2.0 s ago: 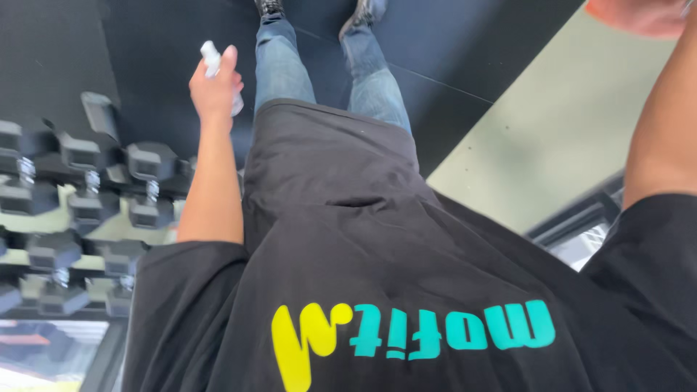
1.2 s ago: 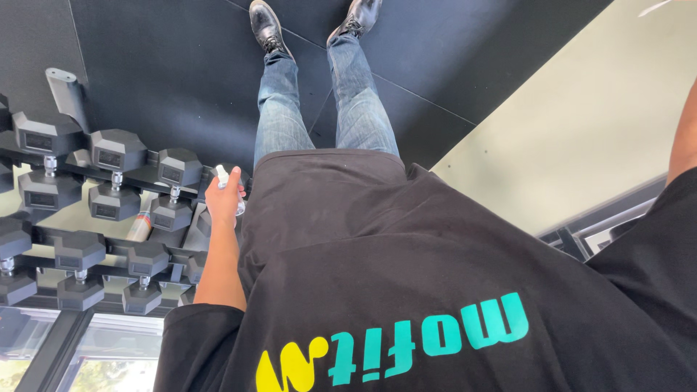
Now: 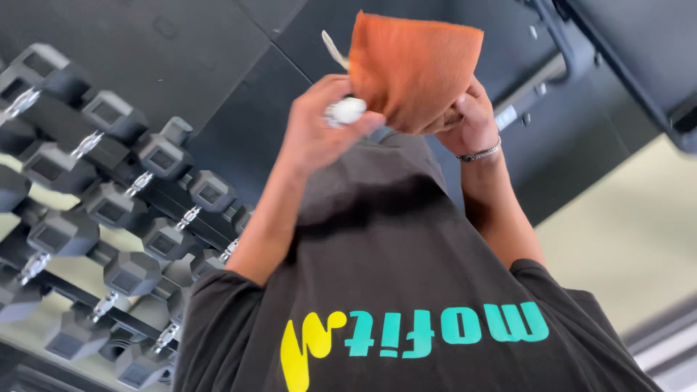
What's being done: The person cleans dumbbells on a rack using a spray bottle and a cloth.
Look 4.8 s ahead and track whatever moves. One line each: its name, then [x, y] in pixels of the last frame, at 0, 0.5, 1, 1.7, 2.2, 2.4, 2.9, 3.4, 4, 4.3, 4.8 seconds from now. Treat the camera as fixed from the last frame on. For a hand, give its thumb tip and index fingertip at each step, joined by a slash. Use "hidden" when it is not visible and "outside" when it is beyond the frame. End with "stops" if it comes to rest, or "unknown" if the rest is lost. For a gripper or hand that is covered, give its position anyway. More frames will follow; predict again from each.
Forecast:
small clear spray bottle: [344, 113] outside outside outside outside outside outside outside outside outside outside
orange cleaning cloth: [412, 71] outside outside outside outside outside outside outside outside outside outside
left hand: [369, 118]/[357, 95] outside outside outside outside outside outside outside outside outside outside
right hand: [461, 93]/[440, 77] outside outside outside outside outside outside outside outside outside outside

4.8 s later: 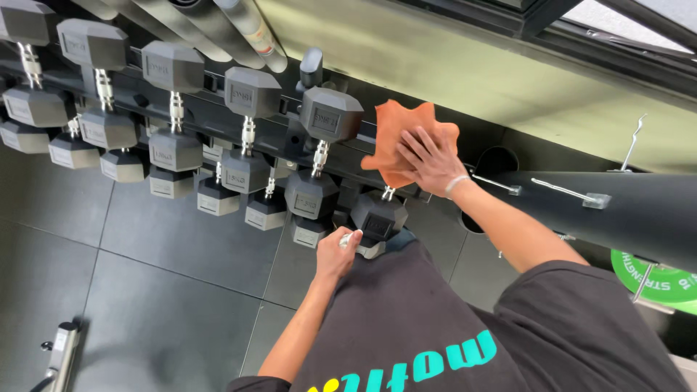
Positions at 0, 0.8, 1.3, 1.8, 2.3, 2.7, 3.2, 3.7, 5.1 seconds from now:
small clear spray bottle: [346, 240] [356, 231] [350, 261] [359, 258] [361, 255] [364, 258] [356, 268] [358, 252] [372, 249]
orange cleaning cloth: [409, 142] [403, 133] [393, 139] [394, 137] [393, 136] [387, 134] [400, 148] [399, 137] [407, 127]
left hand: [358, 229]/[352, 237] [357, 221]/[361, 227] [339, 249]/[354, 256] [353, 248]/[365, 255] [352, 246]/[365, 251] [356, 249]/[368, 252] [342, 262]/[360, 262] [348, 245]/[362, 248] [370, 237]/[372, 247]
right hand: [402, 170]/[395, 141] [386, 157]/[382, 132] [402, 168]/[386, 146] [390, 163]/[382, 143] [389, 169]/[375, 140] [370, 152]/[369, 131] [428, 166]/[416, 148] [398, 173]/[383, 142] [400, 104]/[399, 114]

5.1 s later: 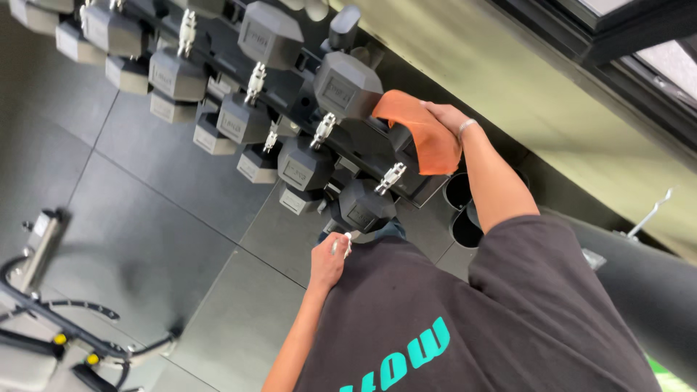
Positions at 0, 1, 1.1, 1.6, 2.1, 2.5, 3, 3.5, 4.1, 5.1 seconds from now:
small clear spray bottle: [344, 245] [300, 229] [299, 227] [296, 237] [288, 251] [320, 245] [327, 231] [272, 216] [274, 223] [312, 251]
orange cleaning cloth: [421, 130] [430, 138] [433, 136] [432, 145] [426, 138] [422, 139] [420, 135] [427, 135] [416, 148] [419, 165]
left hand: [346, 234]/[346, 242] [310, 222]/[304, 230] [308, 221]/[302, 229] [306, 229]/[300, 236] [288, 238]/[294, 248] [315, 232]/[323, 243] [329, 220]/[329, 226] [277, 204]/[278, 214] [278, 211]/[278, 222] [315, 240]/[314, 248]
right hand: [421, 103]/[418, 113] [464, 134]/[451, 126] [468, 131]/[451, 123] [452, 128]/[446, 125] [423, 109]/[422, 122] [397, 129]/[402, 121] [387, 149]/[391, 129] [406, 147]/[434, 136] [447, 174]/[437, 151] [462, 164]/[434, 140]

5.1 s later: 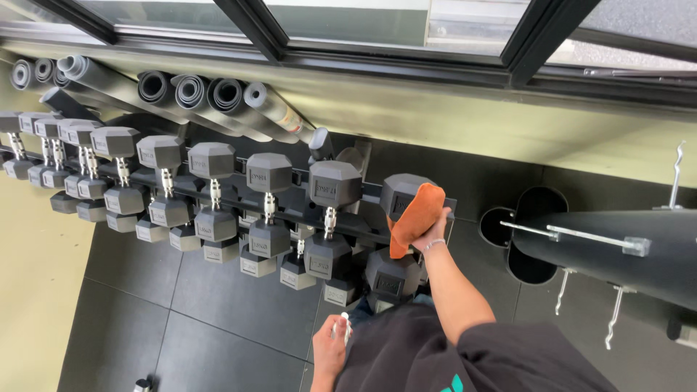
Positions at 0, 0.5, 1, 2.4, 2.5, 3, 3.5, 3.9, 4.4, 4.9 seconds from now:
small clear spray bottle: [344, 328] [312, 314] [311, 306] [361, 375] [363, 378] [377, 379] [365, 385] [370, 386] [350, 353] [307, 341]
orange cleaning cloth: [416, 218] [422, 225] [405, 228] [411, 193] [405, 194] [412, 196] [399, 199] [398, 207] [399, 199] [414, 198]
left hand: [343, 315]/[348, 325] [311, 300]/[318, 310] [307, 295]/[315, 304] [349, 372]/[363, 365] [353, 377]/[368, 369] [368, 377]/[379, 372] [355, 387]/[367, 379] [357, 384]/[373, 377] [344, 344]/[353, 349] [306, 329]/[313, 337]
right hand: [452, 203]/[420, 193] [456, 211]/[427, 198] [409, 216]/[403, 216] [409, 219]/[399, 208] [408, 219]/[401, 207] [388, 227]/[381, 206] [389, 243]/[389, 219] [404, 239]/[401, 222] [389, 214]/[389, 189] [437, 198]/[448, 193]

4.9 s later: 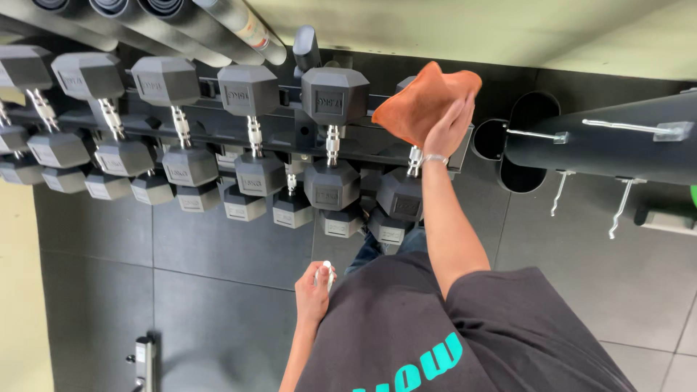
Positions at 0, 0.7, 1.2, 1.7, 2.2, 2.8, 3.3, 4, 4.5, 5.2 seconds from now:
small clear spray bottle: [328, 275] [331, 274] [331, 284] [329, 291] [351, 278] [384, 281] [316, 252] [276, 266] [263, 286] [347, 313]
orange cleaning cloth: [426, 105] [407, 142] [403, 140] [419, 146] [449, 133] [457, 142] [445, 91] [427, 108] [435, 136] [398, 138]
left hand: [325, 264]/[332, 270] [330, 261]/[335, 271] [327, 272]/[334, 280] [325, 280]/[332, 287] [347, 267]/[353, 276] [377, 267]/[385, 274] [311, 242]/[322, 250] [269, 255]/[282, 263] [253, 272]/[270, 279] [337, 301]/[347, 308]
right hand: [456, 99]/[464, 93] [405, 137]/[399, 132] [401, 128]/[405, 124] [431, 129]/[426, 124] [485, 108]/[432, 105] [450, 123]/[430, 140] [404, 98]/[422, 97] [402, 140]/[398, 128] [437, 162]/[438, 137] [459, 115]/[419, 114]

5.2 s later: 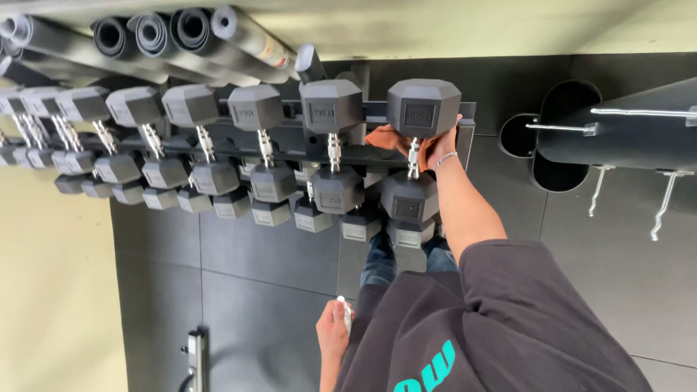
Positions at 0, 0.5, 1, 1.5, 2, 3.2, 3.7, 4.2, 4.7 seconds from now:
small clear spray bottle: [345, 313] [365, 284] [381, 247] [389, 223] [392, 220] [424, 228] [362, 311] [281, 313] [272, 273]
orange cleaning cloth: [401, 143] [476, 181] [506, 360] [463, 385] [585, 387] [569, 355] [482, 278] [403, 216] [404, 222]
left hand: [334, 301]/[346, 308] [347, 269]/[373, 274] [365, 224]/[391, 242] [393, 212]/[392, 225] [391, 208]/[398, 221] [399, 220]/[419, 226] [343, 287]/[364, 297] [281, 289]/[290, 308] [278, 255]/[279, 272]
right hand: [462, 116]/[421, 118] [558, 178]/[483, 153] [451, 303]/[466, 291] [454, 339]/[439, 335] [585, 347]/[548, 347] [545, 330]/[543, 348] [455, 278]/[478, 274] [390, 199]/[413, 201] [389, 200]/[421, 199]

